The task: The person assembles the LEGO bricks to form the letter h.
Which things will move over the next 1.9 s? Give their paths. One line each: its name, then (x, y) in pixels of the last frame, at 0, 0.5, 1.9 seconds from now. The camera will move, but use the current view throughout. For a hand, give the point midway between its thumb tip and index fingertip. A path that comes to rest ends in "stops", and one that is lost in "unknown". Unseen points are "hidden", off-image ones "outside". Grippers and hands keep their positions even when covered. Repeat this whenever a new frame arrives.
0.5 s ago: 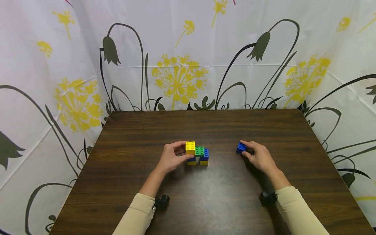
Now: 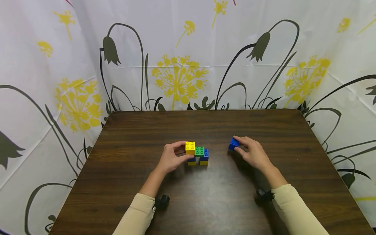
small blue LEGO brick: (234, 145) (210, 141) (188, 142)
right hand: (226, 142) (203, 140) (181, 142)

